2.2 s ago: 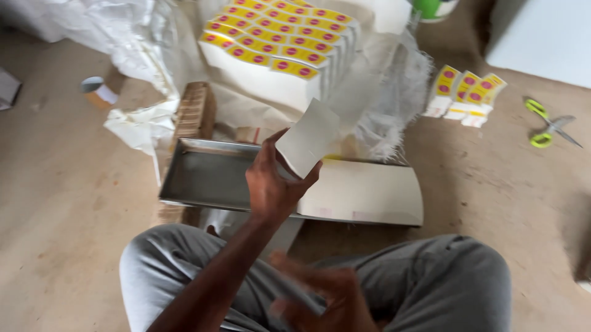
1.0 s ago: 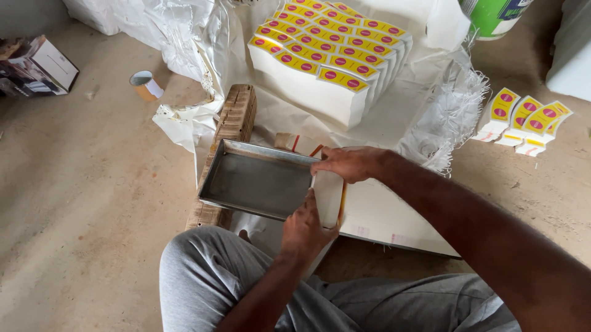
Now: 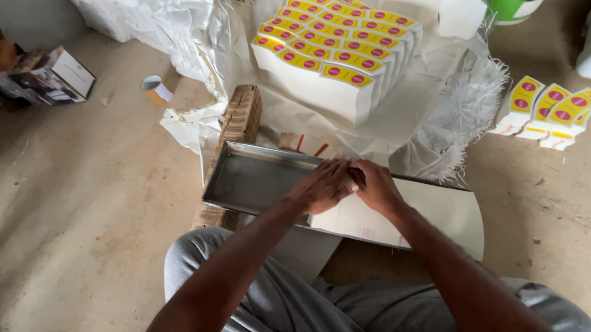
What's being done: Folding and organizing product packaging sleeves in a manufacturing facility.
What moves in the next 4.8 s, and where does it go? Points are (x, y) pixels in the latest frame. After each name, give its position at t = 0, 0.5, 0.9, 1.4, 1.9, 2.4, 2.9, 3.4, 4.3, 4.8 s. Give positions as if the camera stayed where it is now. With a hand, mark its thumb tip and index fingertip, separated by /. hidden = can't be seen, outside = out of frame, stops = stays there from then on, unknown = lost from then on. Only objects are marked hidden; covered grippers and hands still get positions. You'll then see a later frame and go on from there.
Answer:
stack of paper sleeves with white edges: (327, 210) (325, 202) (327, 197) (330, 201) (338, 200) (340, 200) (338, 199) (320, 199) stops
stack of yellow and pink printed sleeves: (572, 109) (572, 109) (572, 109) (572, 109) (572, 109) (572, 109) (572, 109) (572, 109) (559, 102) (548, 97)
left hand: (356, 187)/(348, 157) (338, 166)/(334, 167) (331, 153)/(334, 151) (327, 172)/(318, 169) (323, 171)/(313, 166) (332, 174)/(316, 167) (328, 166)/(311, 158) (333, 168)/(310, 146) (332, 185)/(311, 161) unknown
right hand: (353, 174)/(350, 163) (349, 173)/(344, 162) (341, 167)/(340, 160) (331, 174)/(335, 168) (393, 161)/(399, 161) (462, 196)/(473, 214) (468, 192)/(475, 215) (525, 168)/(515, 182) (554, 99)/(566, 120) (545, 93)/(551, 123)

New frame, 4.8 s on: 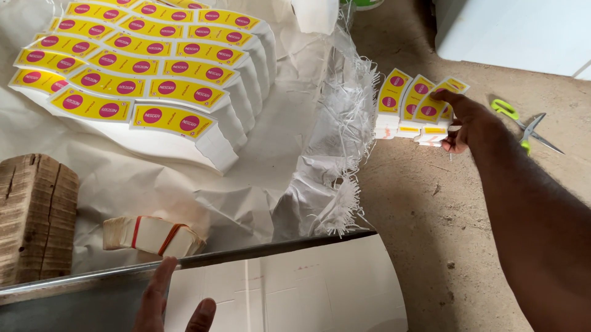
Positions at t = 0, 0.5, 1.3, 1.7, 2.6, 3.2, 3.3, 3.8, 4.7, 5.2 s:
stack of yellow and pink printed sleeves: (438, 104) (451, 108) outside outside outside outside outside outside outside outside
right hand: (432, 97)/(444, 124) (449, 101)/(455, 114) outside outside outside outside outside outside outside outside

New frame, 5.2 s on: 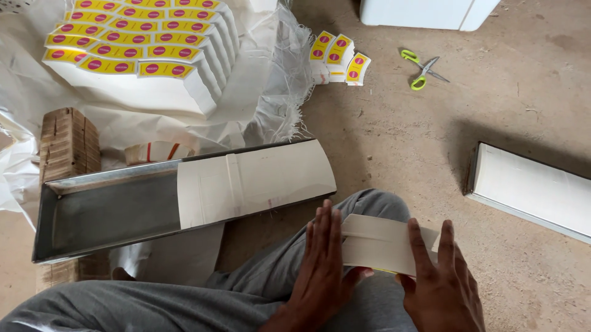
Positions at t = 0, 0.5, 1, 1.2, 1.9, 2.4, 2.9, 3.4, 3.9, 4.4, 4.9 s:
left hand: (372, 272)/(335, 214) (382, 275)/(346, 208) (384, 279)/(356, 210) (382, 280)/(359, 211) (312, 228)/(332, 204) (391, 278)/(367, 207) (385, 289)/(356, 210) (379, 287)/(358, 210) (354, 276)/(351, 211) (355, 273)/(350, 211) (340, 230)/(345, 222)
right hand: (392, 277)/(412, 217) (384, 278)/(434, 218) (418, 275)/(449, 239) (380, 284)/(443, 220) (367, 276)/(401, 213) (372, 280)/(405, 213) (373, 278)/(414, 214) (376, 279)/(416, 212) (376, 270)/(411, 216) (378, 267)/(417, 216) (383, 270)/(423, 212)

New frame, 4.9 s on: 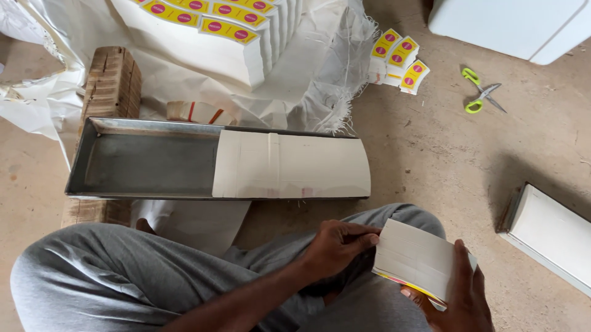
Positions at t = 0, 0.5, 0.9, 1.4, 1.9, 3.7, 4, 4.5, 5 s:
stack of yellow and pink printed sleeves: (417, 261) (421, 262) (421, 264) (422, 265) (421, 265) (402, 281) (376, 277) (364, 223) (358, 195)
left hand: (376, 238)/(381, 231) (382, 241)/(382, 237) (379, 238)/(381, 234) (381, 237)/(383, 232) (381, 238)/(383, 233) outside/(406, 248) outside/(389, 234) (361, 245)/(354, 201) (356, 207)/(349, 178)

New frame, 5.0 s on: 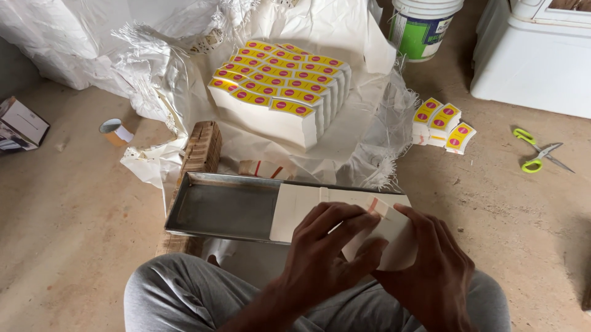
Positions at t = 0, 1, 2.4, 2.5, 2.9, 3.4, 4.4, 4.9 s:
stack of yellow and pink printed sleeves: (382, 236) (320, 208) (299, 237) (298, 237) (297, 234) (306, 241) (313, 260) (314, 258)
left hand: (379, 244)/(372, 220) (304, 216)/(303, 181) (282, 217)/(288, 206) (281, 217)/(288, 206) (283, 214)/(283, 207) (300, 232)/(304, 221) (304, 242)/(311, 231) (303, 238)/(305, 233)
right hand: (369, 251)/(401, 206) (307, 237)/(327, 191) (311, 256)/(298, 205) (311, 257)/(298, 205) (312, 256)/(310, 204) (312, 267)/(314, 211) (313, 300)/(314, 235) (308, 298)/(314, 232)

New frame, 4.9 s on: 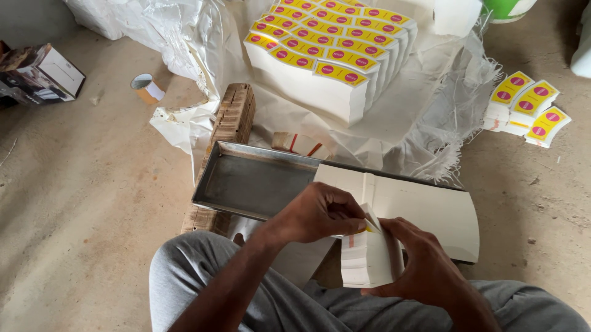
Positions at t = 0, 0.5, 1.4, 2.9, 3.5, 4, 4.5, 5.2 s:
stack of yellow and pink printed sleeves: (370, 251) (371, 248) (370, 251) (408, 229) (417, 220) (421, 222) (423, 220) (413, 224)
left hand: (361, 227)/(363, 221) (363, 226)/(359, 218) (366, 227)/(366, 217) (392, 258)/(396, 225) (406, 243)/(407, 224) (403, 225)/(405, 219) (414, 250)/(413, 212) (399, 215)/(394, 206)
right hand: (360, 294)/(370, 218) (363, 289)/(375, 217) (365, 294)/(374, 218) (396, 259)/(417, 196) (403, 252)/(427, 189) (401, 252)/(428, 190) (408, 249)/(435, 186) (401, 256)/(423, 187)

